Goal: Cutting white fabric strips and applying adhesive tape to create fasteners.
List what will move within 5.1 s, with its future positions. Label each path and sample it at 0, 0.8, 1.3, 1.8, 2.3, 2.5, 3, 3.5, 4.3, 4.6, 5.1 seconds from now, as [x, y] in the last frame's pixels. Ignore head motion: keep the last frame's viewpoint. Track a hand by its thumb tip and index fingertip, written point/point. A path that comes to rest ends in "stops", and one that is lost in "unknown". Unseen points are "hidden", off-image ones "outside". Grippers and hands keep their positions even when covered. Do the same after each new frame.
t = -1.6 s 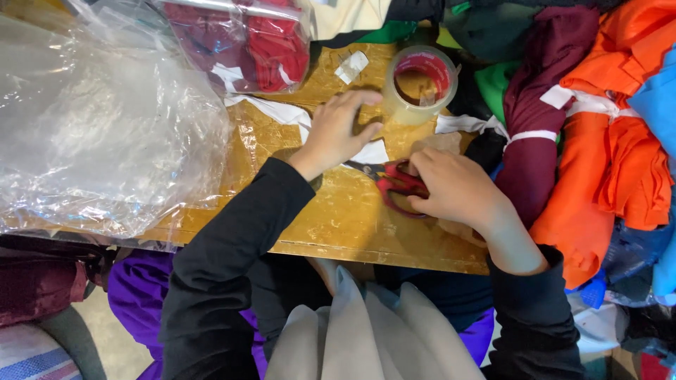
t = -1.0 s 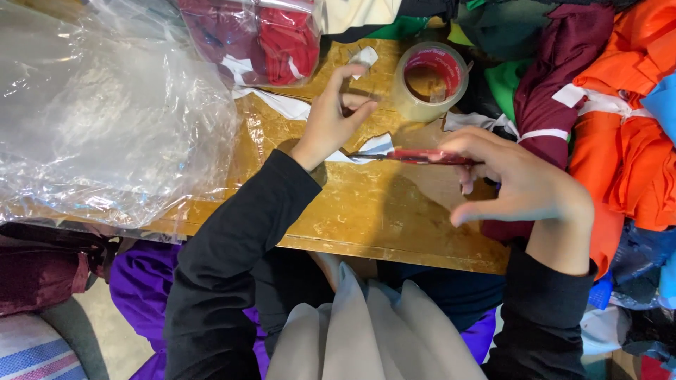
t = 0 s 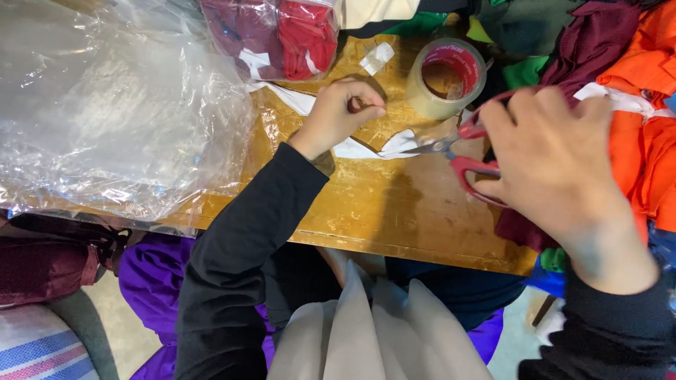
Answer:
red-handled scissors: [461, 148] [423, 107] [452, 160] [428, 164] [432, 164] [432, 164] [432, 164] [440, 167] [463, 136] [422, 111] [413, 110]
right hand: [473, 182]/[503, 126] [459, 90]/[449, 86] [451, 182]/[491, 144] [409, 165]/[409, 149] [403, 145]/[406, 150] [431, 126]/[438, 137] [429, 144]/[421, 140] [458, 197]/[456, 153] [469, 157]/[504, 123] [449, 85]/[443, 84] [447, 82]/[439, 86]

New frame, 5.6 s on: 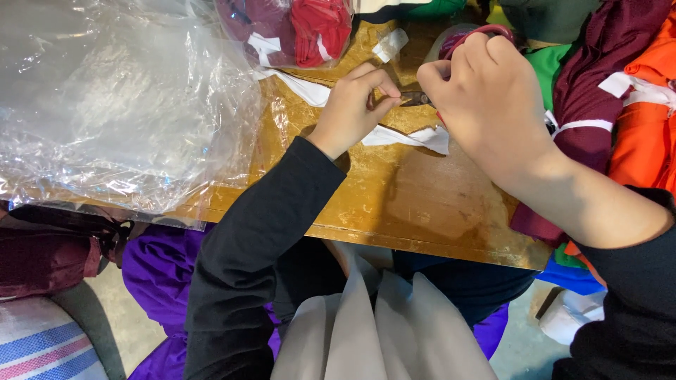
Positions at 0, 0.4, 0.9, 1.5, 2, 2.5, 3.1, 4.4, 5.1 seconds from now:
red-handled scissors: [436, 99] [434, 97] [434, 95] [440, 101] [445, 104] [445, 103] [454, 120] [451, 105] [439, 100]
right hand: [463, 72]/[457, 74] [464, 70]/[459, 74] [466, 68]/[460, 78] [464, 88]/[464, 77] [473, 94]/[471, 80] [472, 86]/[471, 75] [477, 122]/[484, 95] [470, 113]/[480, 79] [470, 73]/[466, 79]

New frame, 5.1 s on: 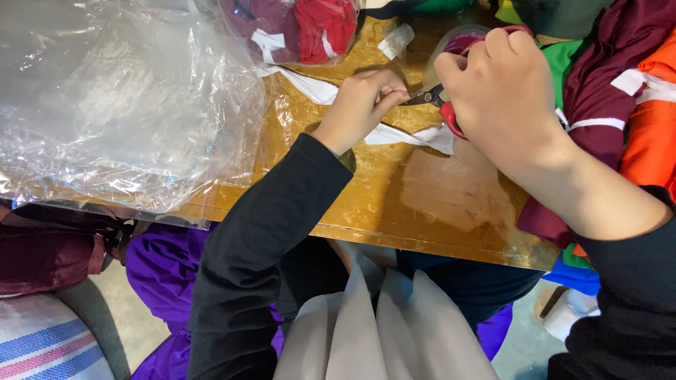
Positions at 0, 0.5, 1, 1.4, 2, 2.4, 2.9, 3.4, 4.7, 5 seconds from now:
red-handled scissors: [446, 98] [446, 98] [442, 155] [441, 158] [441, 158] [441, 158] [441, 158] [441, 158] [441, 158] [448, 156]
roll of clear tape: [463, 53] [463, 53] [463, 53] [463, 53] [463, 53] [487, 62] [483, 65] [480, 65] [470, 66] [470, 66]
left hand: [407, 97]/[404, 95] [407, 94]/[401, 94] [408, 83]/[399, 70] [424, 110]/[418, 93] [417, 83]/[412, 53] [465, 98]/[476, 24] [466, 102]/[480, 31] [463, 94]/[480, 36] [425, 124]/[417, 101] [424, 112]/[419, 109]
right hand: [477, 71]/[473, 77] [470, 75]/[466, 84] [446, 174]/[465, 139] [425, 124]/[434, 95] [521, 58]/[519, 69] [483, 62]/[488, 67] [482, 66]/[486, 73] [484, 66]/[486, 70] [469, 193]/[478, 150] [478, 175]/[492, 159]

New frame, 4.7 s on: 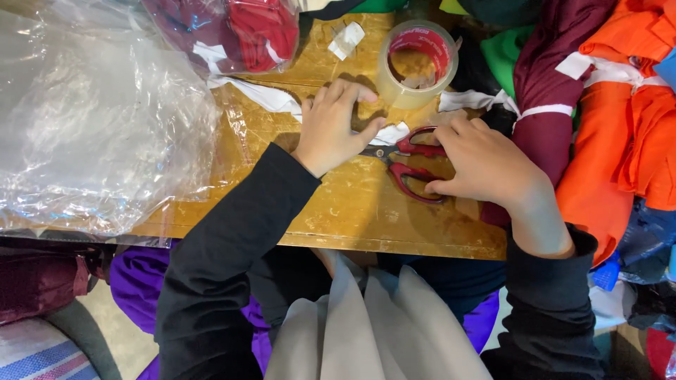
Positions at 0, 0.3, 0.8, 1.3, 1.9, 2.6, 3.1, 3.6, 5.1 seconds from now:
red-handled scissors: [400, 157] [405, 155] [403, 160] [407, 155] [402, 157] [402, 157] [402, 157] [406, 160] [376, 115]
roll of clear tape: [417, 63] [417, 63] [417, 63] [417, 63] [417, 63] [398, 55] [391, 56] stops
left hand: [380, 125]/[370, 102] [377, 113]/[372, 111] [372, 107]/[373, 109] [362, 103]/[362, 106] [365, 104]/[368, 106] [346, 109]/[337, 114] [302, 96]/[304, 93] [313, 96]/[309, 102] [324, 115]/[324, 118]
right hand: [430, 190]/[436, 146] [436, 172]/[449, 154] [438, 176]/[431, 147] [435, 175]/[416, 144] [415, 113]/[473, 65] [395, 101]/[430, 25] [408, 113]/[442, 51] [430, 179]/[432, 154] [399, 114]/[389, 89]

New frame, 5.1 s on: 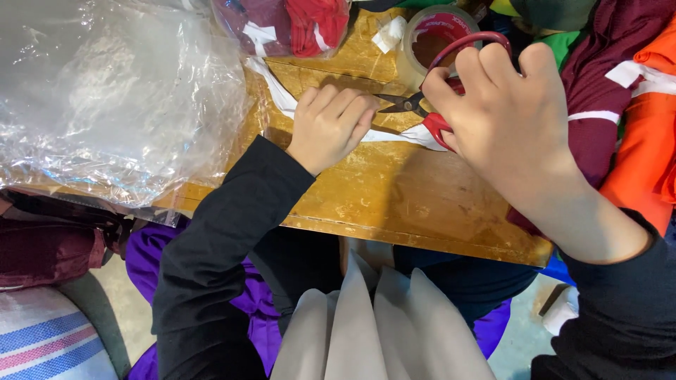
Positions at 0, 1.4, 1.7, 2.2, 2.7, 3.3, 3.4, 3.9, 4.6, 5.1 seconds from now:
red-handled scissors: [427, 104] [426, 110] [427, 112] [441, 121] [437, 133] [427, 120] [429, 119] [419, 113] [407, 105] [407, 108]
right hand: [448, 107]/[446, 78] [452, 117]/[444, 86] [453, 121]/[446, 88] [455, 145]/[472, 100] [450, 150]/[476, 128] [437, 137]/[461, 108] [439, 137]/[461, 107] [430, 128]/[444, 94] [446, 83]/[426, 81] [452, 86]/[430, 97]

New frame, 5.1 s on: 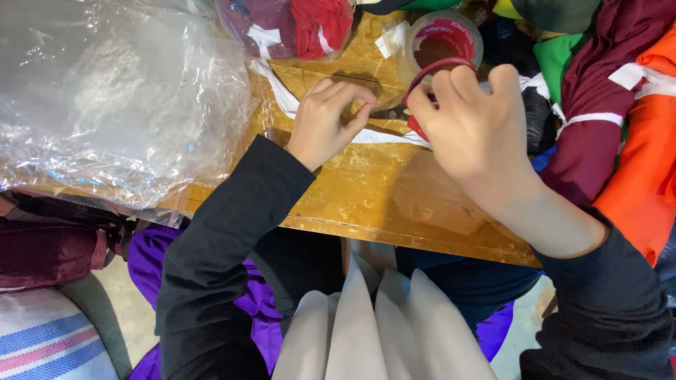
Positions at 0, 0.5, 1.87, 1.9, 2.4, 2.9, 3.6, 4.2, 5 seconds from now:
red-handled scissors: [411, 110] [429, 151] [441, 157] stops
left hand: [369, 103]/[370, 103] [354, 82]/[352, 69] [437, 96]/[434, 46] [438, 96]/[434, 46] [442, 81]/[431, 35] [439, 84]/[437, 28] [427, 69]/[423, 65] [417, 74]/[427, 60] [422, 56]/[425, 63]
right hand: [455, 88]/[433, 100] [439, 167]/[457, 139] [449, 46]/[481, 25] [448, 46]/[481, 23] [460, 38]/[495, 4] [453, 46]/[491, 4] [448, 50]/[483, 6] [449, 52]/[482, 9] [433, 64]/[478, 10]

